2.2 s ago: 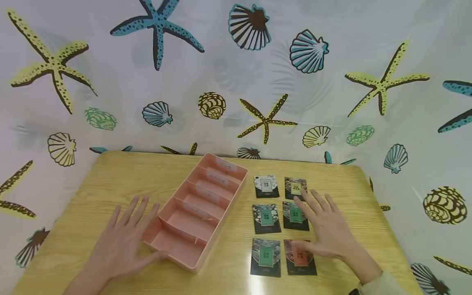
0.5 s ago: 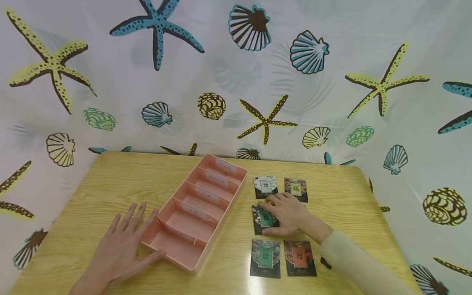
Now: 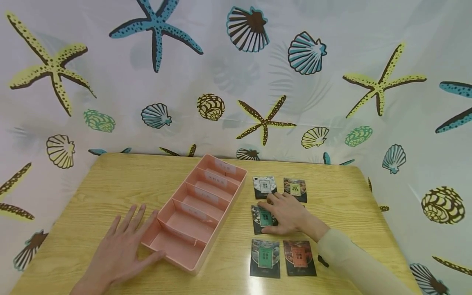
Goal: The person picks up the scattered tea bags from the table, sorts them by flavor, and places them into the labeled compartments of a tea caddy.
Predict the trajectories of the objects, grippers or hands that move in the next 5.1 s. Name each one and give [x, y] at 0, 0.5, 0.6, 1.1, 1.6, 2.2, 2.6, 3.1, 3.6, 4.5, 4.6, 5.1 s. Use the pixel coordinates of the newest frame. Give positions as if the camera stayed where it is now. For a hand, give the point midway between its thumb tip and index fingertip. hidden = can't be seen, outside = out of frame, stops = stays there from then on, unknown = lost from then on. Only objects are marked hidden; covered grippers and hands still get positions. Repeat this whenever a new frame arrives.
green tea bag with white floral print: [265, 220] [266, 219] [267, 218] [268, 218] [268, 217] [266, 207] [260, 197] [252, 186] [239, 177] [220, 184] [220, 186] [221, 188]
right hand: [245, 209] [245, 207] [246, 206] [248, 205] [251, 202] [250, 194] [248, 185] [241, 173] [230, 166] [213, 172] [212, 174] [211, 179]

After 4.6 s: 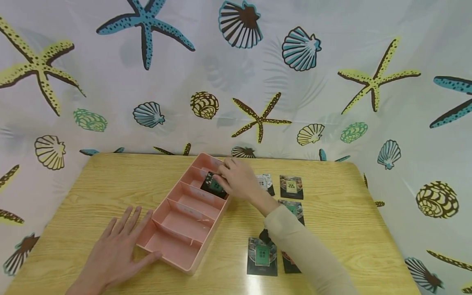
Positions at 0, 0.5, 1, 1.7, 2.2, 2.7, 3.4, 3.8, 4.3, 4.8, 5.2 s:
right hand: [207, 173] [206, 178] [219, 176] [236, 193] [238, 211] [242, 228] [244, 236] [243, 236] [244, 237] [245, 234] [244, 229]

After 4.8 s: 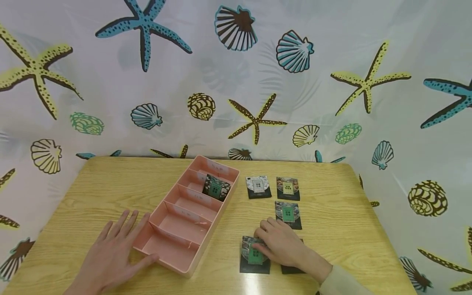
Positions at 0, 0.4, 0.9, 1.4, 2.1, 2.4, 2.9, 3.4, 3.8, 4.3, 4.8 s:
green and black tea bag: [256, 254] [253, 248] [244, 238] [234, 236] [218, 230] [207, 228] [190, 229] [178, 230] [176, 237] [174, 244] [175, 244]
right hand: [240, 233] [240, 227] [234, 218] [227, 216] [216, 209] [206, 208] [190, 208] [179, 209] [176, 217] [172, 227] [172, 226]

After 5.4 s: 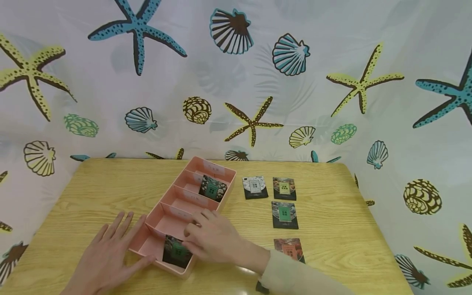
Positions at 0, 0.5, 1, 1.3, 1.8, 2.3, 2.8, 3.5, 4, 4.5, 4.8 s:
right hand: [179, 230] [192, 228] [217, 219] [231, 213] [246, 208] [256, 204] [259, 203] stops

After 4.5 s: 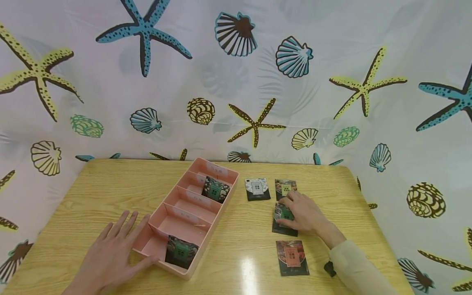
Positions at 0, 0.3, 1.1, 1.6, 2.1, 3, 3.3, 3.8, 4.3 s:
dark green and black tea bag: [286, 218] [286, 218] [286, 219] [282, 217] [275, 216] [249, 222] [236, 227] [213, 234] [192, 239]
right hand: [261, 206] [262, 205] [264, 201] [262, 201] [257, 200] [235, 202] [225, 205] [203, 211] [186, 214]

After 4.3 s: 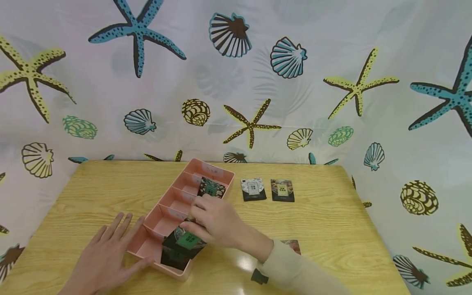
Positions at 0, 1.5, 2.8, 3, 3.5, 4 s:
dark green and black tea bag: [187, 240] [173, 249] [174, 256] stops
right hand: [181, 216] [164, 227] [183, 238] [195, 234] [223, 227] [244, 226]

